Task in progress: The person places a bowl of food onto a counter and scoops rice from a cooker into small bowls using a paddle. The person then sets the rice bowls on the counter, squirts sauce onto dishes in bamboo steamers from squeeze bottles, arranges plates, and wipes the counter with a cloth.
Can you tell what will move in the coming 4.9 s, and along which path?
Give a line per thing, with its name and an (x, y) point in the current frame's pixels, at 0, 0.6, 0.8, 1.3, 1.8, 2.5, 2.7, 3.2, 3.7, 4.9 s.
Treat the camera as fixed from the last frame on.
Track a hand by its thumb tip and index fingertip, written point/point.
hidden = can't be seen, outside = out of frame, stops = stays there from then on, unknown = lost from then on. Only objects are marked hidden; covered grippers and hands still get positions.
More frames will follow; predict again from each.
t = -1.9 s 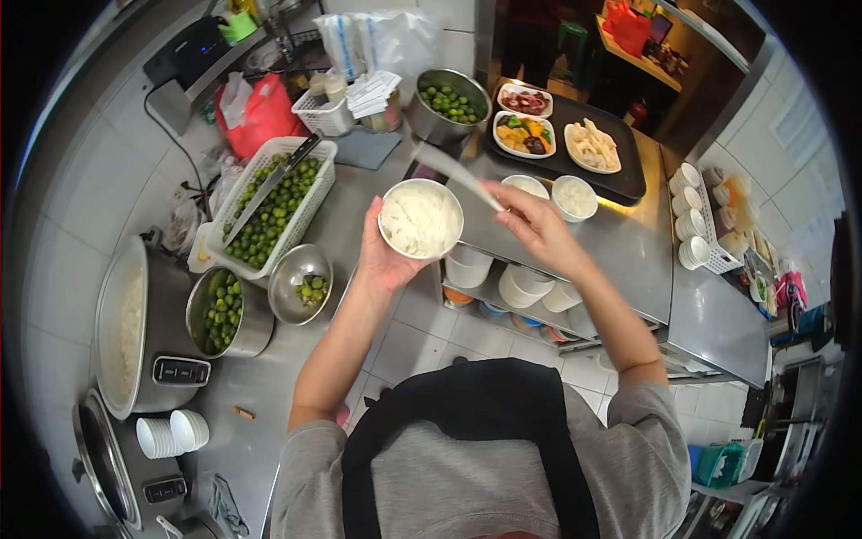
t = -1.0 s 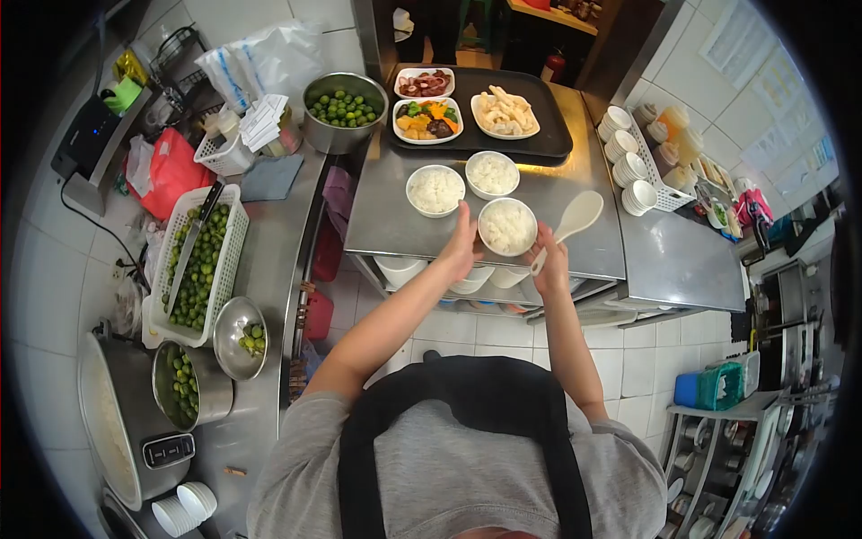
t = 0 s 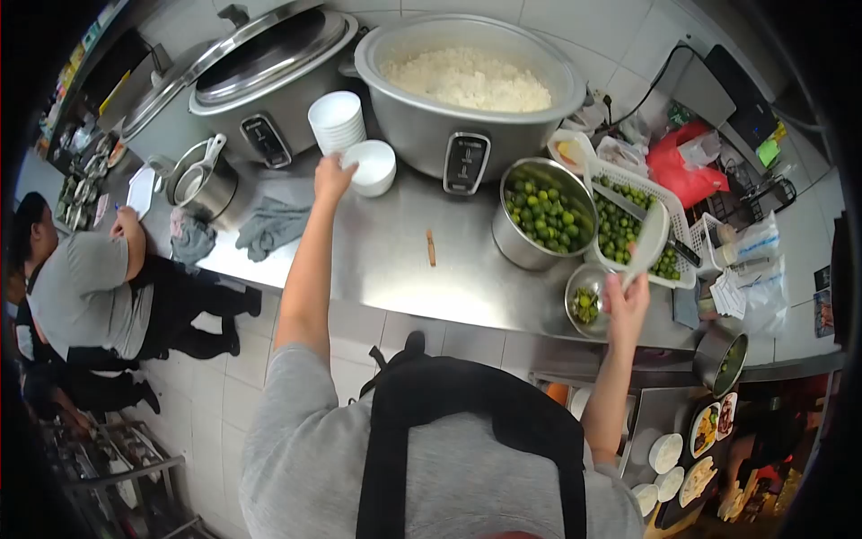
white plastic rice paddle: (644, 248) (560, 49) (532, 49) (522, 62) (522, 56) (468, 34) (462, 44) (442, 41) (449, 85) (488, 108)
small white bowl: (368, 164) (325, 130) (381, 53) (430, 53) (423, 46) (379, 35) (378, 35) (383, 35) (386, 37) (408, 31)
left hand: (356, 162)/(341, 150) (332, 118)/(330, 109) (356, 43)/(356, 36) (394, 45)/(397, 25) (388, 40)/(389, 23) (362, 25)/(362, 22) (362, 25)/(361, 22) (363, 24)/(368, 23) (364, 24)/(369, 23) (371, 17)/(399, 17)
right hand: (614, 272)/(633, 246) (573, 51)/(572, 45) (539, 41)/(537, 43) (527, 53)/(523, 53) (503, 85)/(503, 87) (434, 49)/(437, 49) (427, 59)/(431, 59) (415, 68)/(415, 67) (454, 80)/(459, 81) (498, 113)/(475, 111)

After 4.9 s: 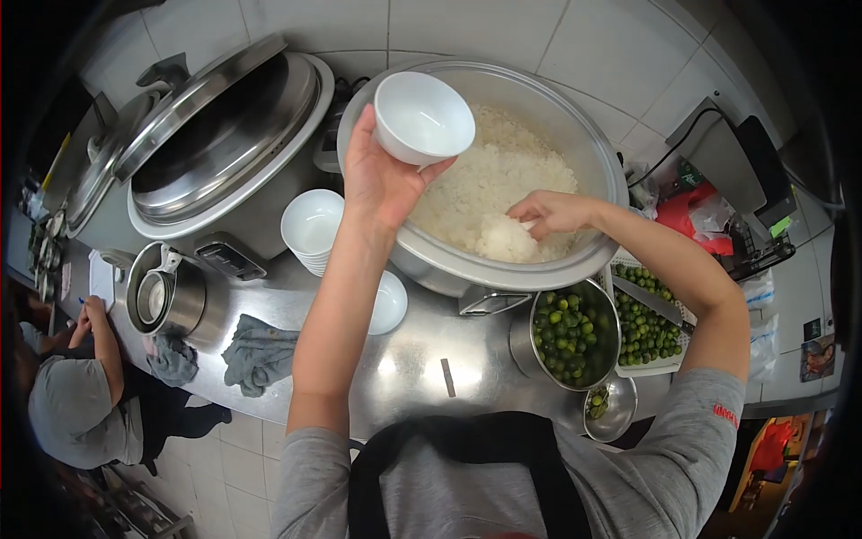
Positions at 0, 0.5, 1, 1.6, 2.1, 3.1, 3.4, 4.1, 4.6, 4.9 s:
white plastic rice paddle: (520, 226) (516, 103) (486, 169) (513, 229) (514, 84) (452, 121) (519, 105) (514, 79) (525, 223) (536, 232)
small white bowl: (423, 120) (466, 133) (424, 124) (422, 121) (437, 130) (422, 125) (408, 113) (419, 118) (410, 117) (411, 118)
left hand: (369, 103)/(409, 95) (429, 106)/(453, 112) (371, 99)/(410, 102) (371, 98)/(407, 95) (391, 95)/(426, 103) (369, 97)/(417, 96) (356, 103)/(401, 90) (369, 104)/(416, 94) (354, 108)/(403, 96) (355, 109)/(403, 96)
right hand: (534, 237)/(502, 227) (554, 117)/(544, 108) (504, 168)/(488, 153) (522, 231)/(494, 218) (535, 101)/(522, 84) (522, 148)/(467, 107) (506, 144)/(500, 101) (550, 114)/(532, 76) (537, 217)/(535, 213) (551, 219)/(545, 216)

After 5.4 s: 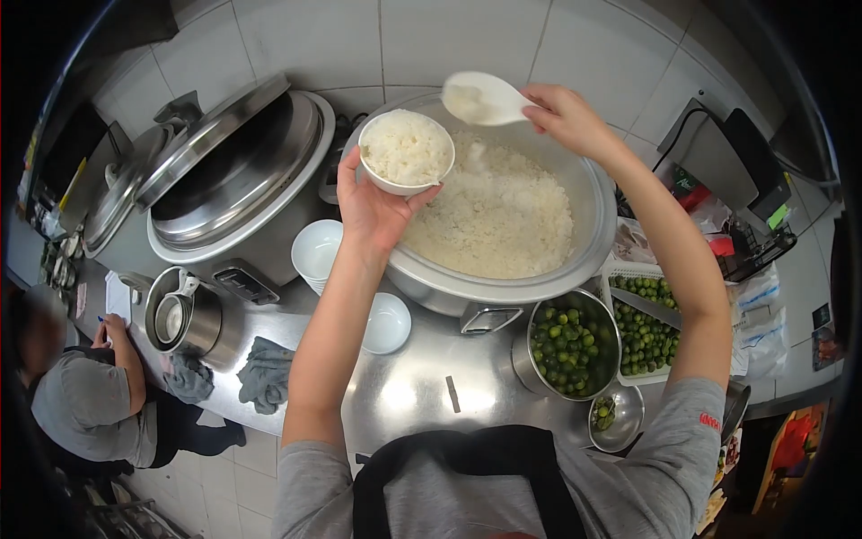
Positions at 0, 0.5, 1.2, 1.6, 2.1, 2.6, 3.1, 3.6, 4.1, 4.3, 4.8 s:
white plastic rice paddle: (501, 104) (471, 106) (670, 338) (685, 454) outside outside outside (715, 491) (672, 319) (629, 200) (543, 159)
small white bowl: (405, 152) (402, 148) (582, 293) (651, 415) (664, 512) outside outside outside hidden hidden hidden
small white bowl: (385, 323) (385, 323) (385, 323) (385, 323) (385, 323) (385, 323) (385, 323) (385, 323) (362, 325) (341, 305) (449, 190)
left hand: (358, 142)/(398, 129) (349, 144)/(393, 126) (562, 245)/(612, 269) (670, 397)/(678, 408) (679, 504)/(679, 512) outside (658, 531)/(653, 530) (363, 318)/(344, 306) (336, 315)/(336, 291) (330, 318)/(324, 264) (415, 212)/(401, 145)
right hand: (526, 109)/(518, 104) (500, 150)/(476, 108) (682, 375)/(709, 333) (678, 487)/(694, 468) outside outside outside (710, 473)/(714, 457) (669, 340)/(667, 318) (642, 209)/(637, 196) (552, 153)/(545, 152)

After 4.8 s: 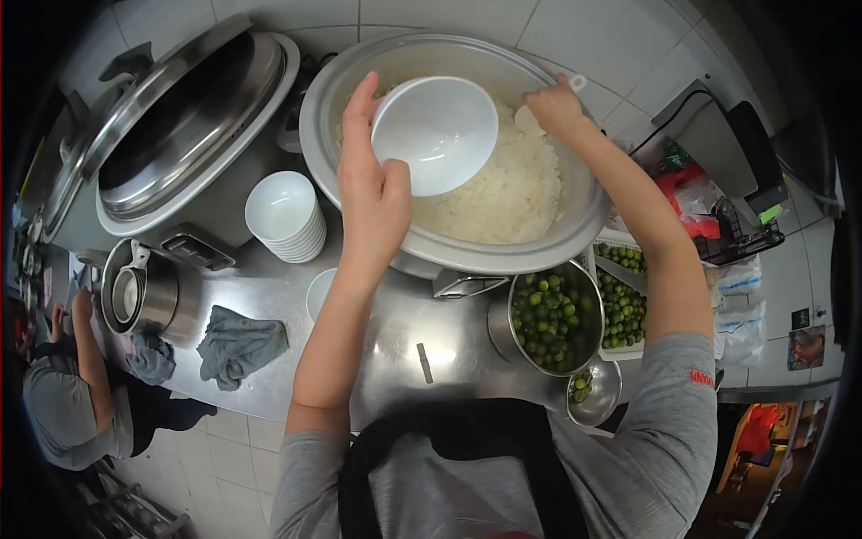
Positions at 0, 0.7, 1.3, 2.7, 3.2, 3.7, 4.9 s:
white plastic rice paddle: (535, 113) (496, 159) (474, 107) (433, 189) (506, 161) (483, 208) (467, 145)
small white bowl: (434, 136) (372, 95) (347, 93) (351, 94) (344, 91) (376, 86) (376, 100)
left hand: (389, 162)/(376, 78) (347, 137)/(302, 72) (332, 131)/(287, 75) (338, 130)/(298, 71) (283, 92)/(334, 64) (306, 74)/(357, 62) (314, 80)/(364, 79)
right hand: (545, 108)/(538, 105) (517, 139)/(501, 132) (490, 100)/(483, 98) (453, 178)/(445, 175) (523, 148)/(497, 138) (496, 214)/(464, 202) (489, 133)/(477, 127)

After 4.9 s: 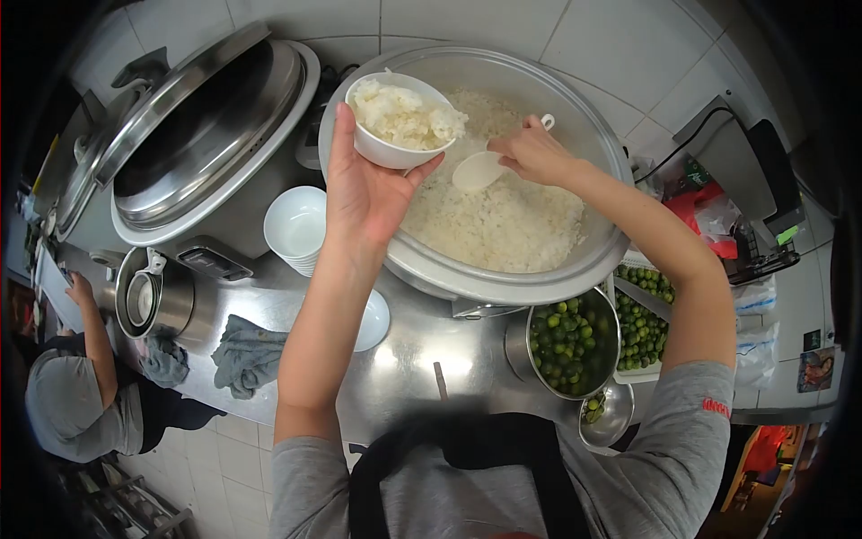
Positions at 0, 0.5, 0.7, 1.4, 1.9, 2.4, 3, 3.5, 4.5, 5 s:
white plastic rice paddle: (490, 164) (520, 236) (526, 216) (436, 110) (467, 163) (490, 241) (486, 65) (456, 85) (447, 120) (463, 110)
small white bowl: (400, 121) (404, 122) (401, 122) (405, 126) (394, 123) (399, 123) (416, 124) (428, 131) (399, 116) (428, 131)
left hand: (336, 101)/(388, 97) (344, 101)/(388, 98) (342, 101)/(386, 97) (340, 101)/(395, 98) (329, 106)/(381, 98) (335, 107)/(385, 97) (350, 100)/(403, 91) (365, 99)/(413, 93) (326, 107)/(371, 82) (360, 92)/(420, 90)
right hand: (513, 153)/(501, 147) (527, 237)/(516, 233) (535, 217)/(528, 214) (497, 147)/(460, 99) (494, 159)/(480, 145) (511, 230)/(494, 220) (529, 95)/(502, 64) (535, 119)/(498, 81) (463, 182)/(462, 117) (564, 129)/(522, 96)

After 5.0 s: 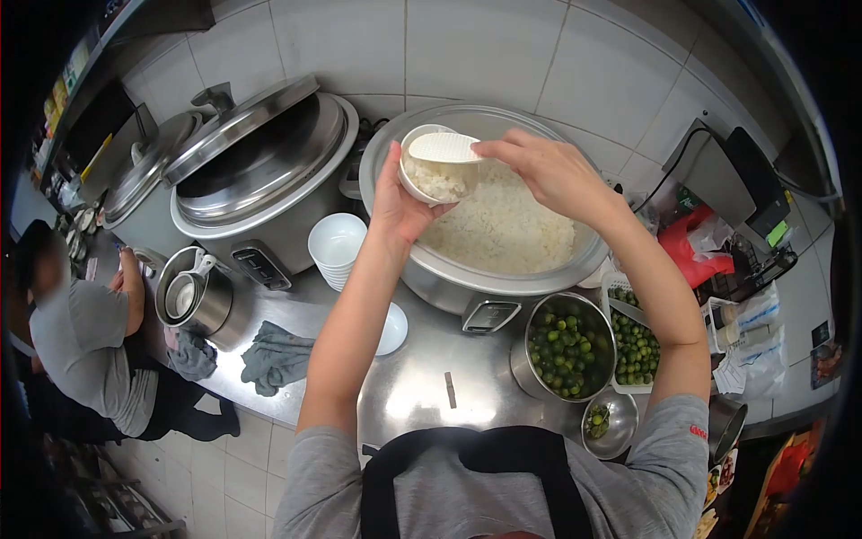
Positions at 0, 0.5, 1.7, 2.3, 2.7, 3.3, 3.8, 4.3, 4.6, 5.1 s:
white plastic rice paddle: (458, 148) (517, 202) (469, 126) (546, 151) (650, 317) outside outside outside outside outside
small white bowl: (438, 166) (420, 162) (427, 163) (472, 175) (601, 276) (659, 517) outside outside outside outside
left hand: (393, 137)/(432, 138) (369, 148)/(415, 140) (376, 144)/(420, 140) (427, 141)/(475, 146) (599, 240)/(629, 262) (682, 506)/(678, 517) outside outside outside outside
right hand: (525, 155)/(495, 136) (543, 191)/(533, 187) (501, 150)/(486, 130) (568, 198)/(556, 156) (668, 367)/(678, 327) outside outside outside outside outside

